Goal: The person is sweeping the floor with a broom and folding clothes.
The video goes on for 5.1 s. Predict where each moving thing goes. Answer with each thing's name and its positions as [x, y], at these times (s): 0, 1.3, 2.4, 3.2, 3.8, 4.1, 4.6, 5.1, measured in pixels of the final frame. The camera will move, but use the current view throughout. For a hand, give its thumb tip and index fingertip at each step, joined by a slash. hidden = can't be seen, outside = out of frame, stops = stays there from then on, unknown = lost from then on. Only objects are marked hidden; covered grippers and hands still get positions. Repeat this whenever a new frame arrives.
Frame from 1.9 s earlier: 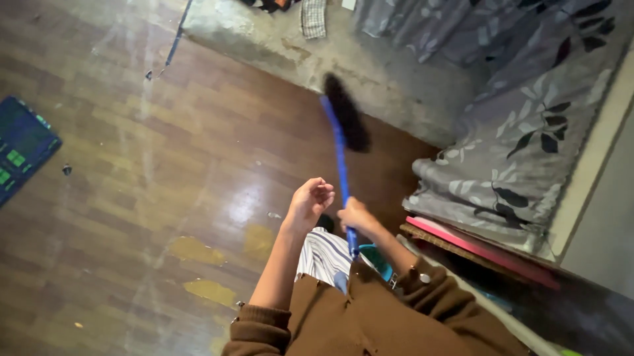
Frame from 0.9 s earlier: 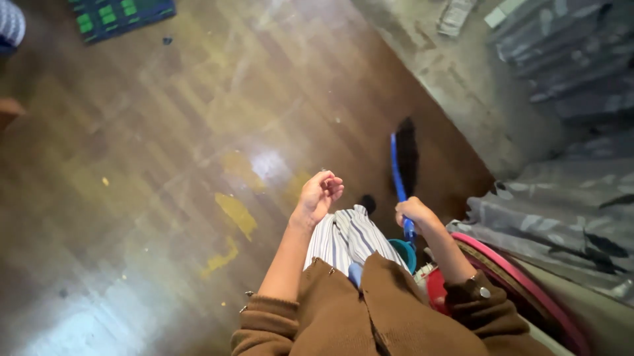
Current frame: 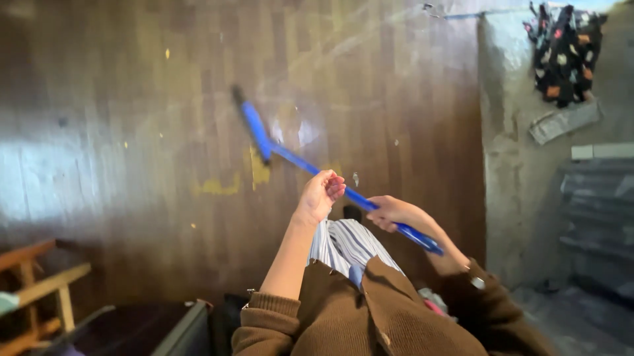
blue broom with black bristles: [297, 161] [239, 230] [186, 183] [133, 110] [130, 97] [63, 151] [31, 68] [106, 11]
left hand: [329, 171]/[333, 176] [266, 207]/[271, 209] [181, 213]/[186, 213] [135, 177]/[142, 176] [123, 133]/[130, 133] [105, 130]/[113, 129] [54, 109]/[60, 110] [77, 74]/[83, 76]
right hand: [368, 217]/[361, 210] [318, 232]/[313, 231] [255, 203]/[254, 197] [185, 104]/[195, 105] [193, 114]/[193, 114] [129, 133]/[128, 136] [73, 67]/[81, 71] [151, 32]/[156, 39]

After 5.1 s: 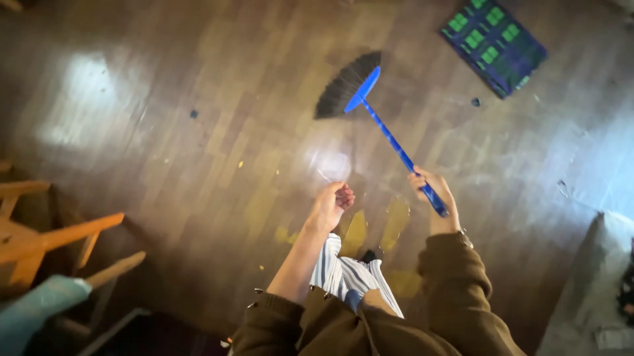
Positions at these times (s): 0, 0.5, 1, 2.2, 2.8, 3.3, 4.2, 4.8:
blue broom with black bristles: [379, 123] [484, 206] [381, 243] [500, 232] [434, 129] [521, 132] outside outside
left hand: [341, 182]/[344, 186] [359, 208]/[361, 212] [404, 255]/[405, 260] [438, 253]/[440, 258] [413, 149]/[415, 154] [412, 117]/[414, 123] [471, 12]/[472, 17] [482, 1]/[485, 6]
right hand: [414, 166]/[413, 173] [469, 246]/[468, 247] [427, 316]/[423, 318] [512, 292]/[510, 293] [463, 173]/[463, 181] [508, 168]/[501, 165] outside outside

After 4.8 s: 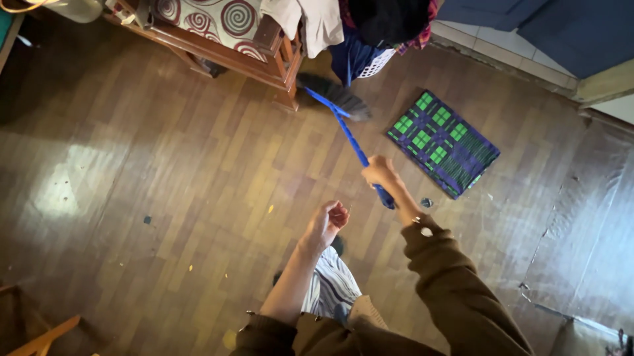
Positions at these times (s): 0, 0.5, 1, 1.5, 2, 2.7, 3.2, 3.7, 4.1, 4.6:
blue broom with black bristles: [348, 133] [348, 142] [378, 214] [338, 186] [421, 274] [450, 217] [524, 255] [522, 144] [530, 132] [589, 125]
left hand: [335, 201]/[338, 205] [320, 208]/[322, 214] [329, 215]/[330, 221] [330, 233]/[329, 239] [348, 242]/[347, 248] [438, 259]/[436, 265] [454, 224]/[452, 229] [508, 169]/[505, 175] [505, 128]/[504, 134] [539, 102]/[538, 108]
right hand: [375, 171]/[378, 166] [375, 193]/[372, 189] [384, 280]/[386, 275] [341, 262]/[341, 260] [418, 335]/[417, 338] [452, 291]/[447, 284] [523, 297]/[521, 300] [515, 216]/[509, 208] [539, 177]/[536, 182] [556, 164]/[560, 167]

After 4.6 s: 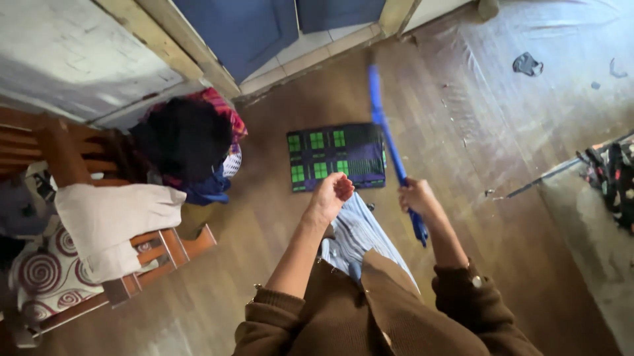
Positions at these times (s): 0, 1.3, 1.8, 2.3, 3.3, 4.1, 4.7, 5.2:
blue broom with black bristles: [389, 141] [418, 63] [466, 85] [508, 30] [523, 83] [483, 130] [488, 236] [501, 224]
left hand: [339, 172]/[343, 178] [393, 98]/[396, 103] [419, 83]/[422, 89] [456, 49]/[456, 55] [468, 48]/[465, 51] [484, 104]/[478, 106] [500, 142]/[494, 143] [548, 149]/[542, 149]
right hand: [396, 188]/[401, 188] [447, 123]/[443, 120] [494, 125]/[494, 129] [518, 97]/[515, 101] [473, 126]/[475, 131] [454, 132]/[452, 135] [447, 224]/[444, 226] [471, 197]/[469, 199]

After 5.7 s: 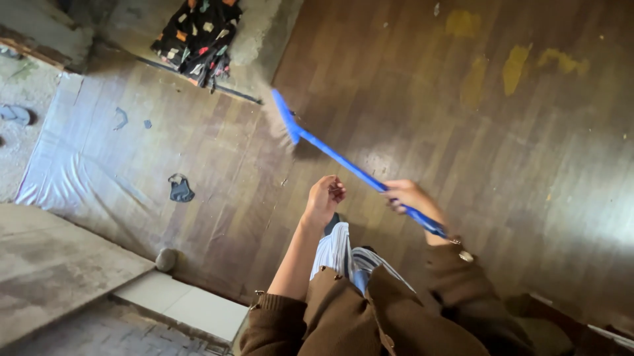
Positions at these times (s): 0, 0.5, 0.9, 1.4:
blue broom with black bristles: [327, 150] [455, 168] [340, 164] [412, 135]
left hand: [332, 177]/[337, 181] [347, 176]/[350, 181] [352, 173]/[355, 177] [347, 156]/[350, 161]
right hand: [384, 194]/[378, 190] [439, 202]/[438, 209] [366, 214]/[368, 217] [434, 189]/[430, 188]

